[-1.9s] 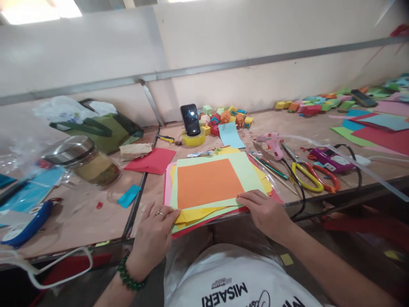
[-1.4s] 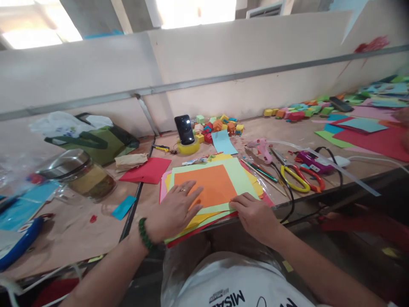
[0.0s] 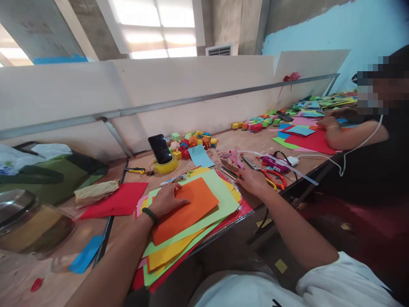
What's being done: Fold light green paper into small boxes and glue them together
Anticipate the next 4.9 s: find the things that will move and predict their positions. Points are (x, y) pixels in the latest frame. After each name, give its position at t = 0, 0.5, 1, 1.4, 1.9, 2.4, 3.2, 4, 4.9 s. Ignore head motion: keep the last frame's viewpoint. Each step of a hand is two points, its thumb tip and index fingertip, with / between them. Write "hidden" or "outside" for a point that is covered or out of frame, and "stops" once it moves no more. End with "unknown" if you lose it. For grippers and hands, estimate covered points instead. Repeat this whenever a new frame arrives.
green craft knife: (230, 176) (230, 176) (234, 202) (238, 204) stops
left hand: (189, 200)/(182, 190) (183, 188)/(180, 194) (187, 191)/(187, 183) (204, 211)/(206, 193) unknown
right hand: (237, 178)/(238, 179) (242, 169)/(241, 170) (240, 201)/(238, 200) (243, 205)/(239, 204) (245, 205)/(241, 204) (244, 206)/(240, 206) (245, 202)/(242, 201) (245, 206)/(243, 204) (243, 207)/(241, 206)

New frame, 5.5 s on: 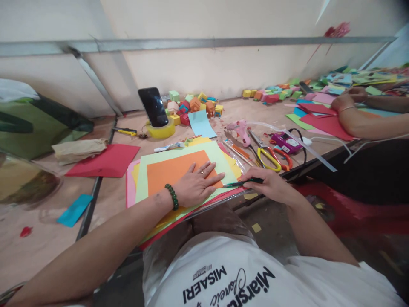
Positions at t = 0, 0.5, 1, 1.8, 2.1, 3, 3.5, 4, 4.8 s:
orange paper sheet: (183, 175) (187, 180) (183, 169) (183, 174) (169, 165) (181, 203) (187, 216) (205, 201) (173, 191)
green craft knife: (244, 182) (236, 163) (249, 166) stops
left hand: (218, 188)/(224, 176) (184, 168)/(173, 156) (178, 162)/(176, 155) (169, 180)/(172, 178) (155, 173)/(159, 170) (153, 178)/(146, 156) (186, 178)/(188, 184) (167, 181)/(163, 186) (148, 178)/(158, 182)
right hand: (245, 184)/(241, 183) (249, 166)/(243, 165) (218, 163)/(220, 146) (214, 144)/(214, 126) (203, 164)/(205, 141) (199, 171)/(193, 158) (199, 176)/(187, 159) (218, 167)/(217, 154) (186, 207)/(175, 186)

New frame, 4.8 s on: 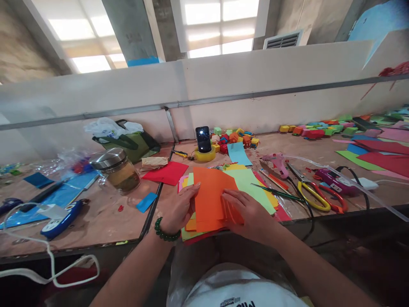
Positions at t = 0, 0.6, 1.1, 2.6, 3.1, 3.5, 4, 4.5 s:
orange paper sheet: (216, 200) (217, 201) (238, 228) (242, 175) (225, 210) (221, 190) (221, 184) (220, 187)
left hand: (202, 184)/(206, 190) (199, 186)/(206, 181) (204, 211)/(207, 203) (198, 170)/(196, 172) (189, 223)/(208, 209) (201, 206)/(205, 199) (204, 194)/(197, 197) (202, 194)/(194, 178)
right hand: (224, 217)/(218, 196) (229, 203)/(226, 208) (258, 177)/(253, 173) unknown

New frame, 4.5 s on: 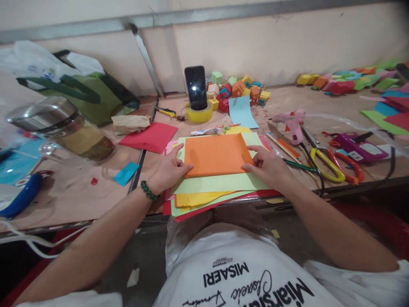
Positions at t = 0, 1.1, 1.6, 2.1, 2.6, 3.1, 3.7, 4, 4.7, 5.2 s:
orange paper sheet: (217, 155) (217, 155) (216, 155) (216, 156) (216, 162) (217, 158) (217, 156) (223, 149) (231, 155) (232, 151)
left hand: (194, 165)/(184, 144) (194, 165)/(197, 164) (193, 170)/(196, 167) (194, 172)/(197, 169) (192, 178)/(204, 170) (188, 165)/(184, 145) (204, 140)/(199, 143) (205, 132)/(199, 138) (199, 136)/(195, 144) (200, 132)/(192, 140)
right hand: (243, 165)/(246, 148) (245, 161)/(245, 148) (245, 164)/(241, 159) (246, 166)/(240, 164) (249, 165)/(244, 168) (248, 156)/(243, 155) (249, 161)/(244, 160) (253, 149)/(261, 130) (264, 137)/(269, 128) (262, 133)/(266, 127)

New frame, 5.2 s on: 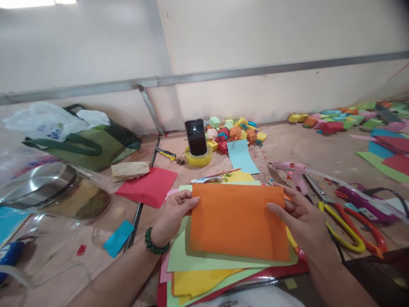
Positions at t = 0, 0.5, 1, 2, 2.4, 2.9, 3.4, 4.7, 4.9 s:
orange paper sheet: (238, 220) (231, 220) (230, 221) (225, 213) (226, 216) (226, 220) (228, 224) (229, 221) (228, 220)
left hand: (203, 198)/(194, 202) (204, 198)/(191, 201) (201, 198)/(190, 200) (237, 275)/(231, 235) (236, 305)/(230, 232) outside/(218, 242) (215, 298)/(206, 243) (244, 292)/(233, 245) (238, 273)/(228, 254)
right hand: (268, 202)/(271, 185) (267, 199)/(265, 183) (266, 200)/(265, 184) (253, 203)/(250, 184) (243, 249)/(234, 247) (255, 259)/(253, 260) (258, 263)/(245, 263) (298, 262)/(277, 258) (248, 255)/(242, 253)

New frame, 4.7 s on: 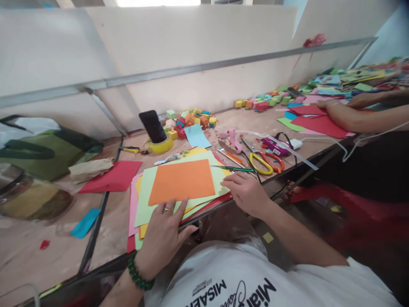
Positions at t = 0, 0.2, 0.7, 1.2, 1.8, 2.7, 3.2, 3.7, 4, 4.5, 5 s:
green craft knife: (236, 169) (236, 169) (236, 169) (236, 169) (229, 170) (231, 165) (231, 170) (234, 185) (239, 190) stops
left hand: (197, 224)/(190, 199) (188, 210)/(186, 206) unknown
right hand: (225, 188)/(216, 193) (197, 198)/(195, 200) (169, 201)/(176, 196) (206, 194)/(209, 191) (235, 177)/(233, 179) (238, 170)/(237, 169) (237, 174)/(235, 170) (237, 187)/(234, 185) (241, 190)/(238, 188) (241, 191)/(237, 190) (240, 193)/(236, 191)

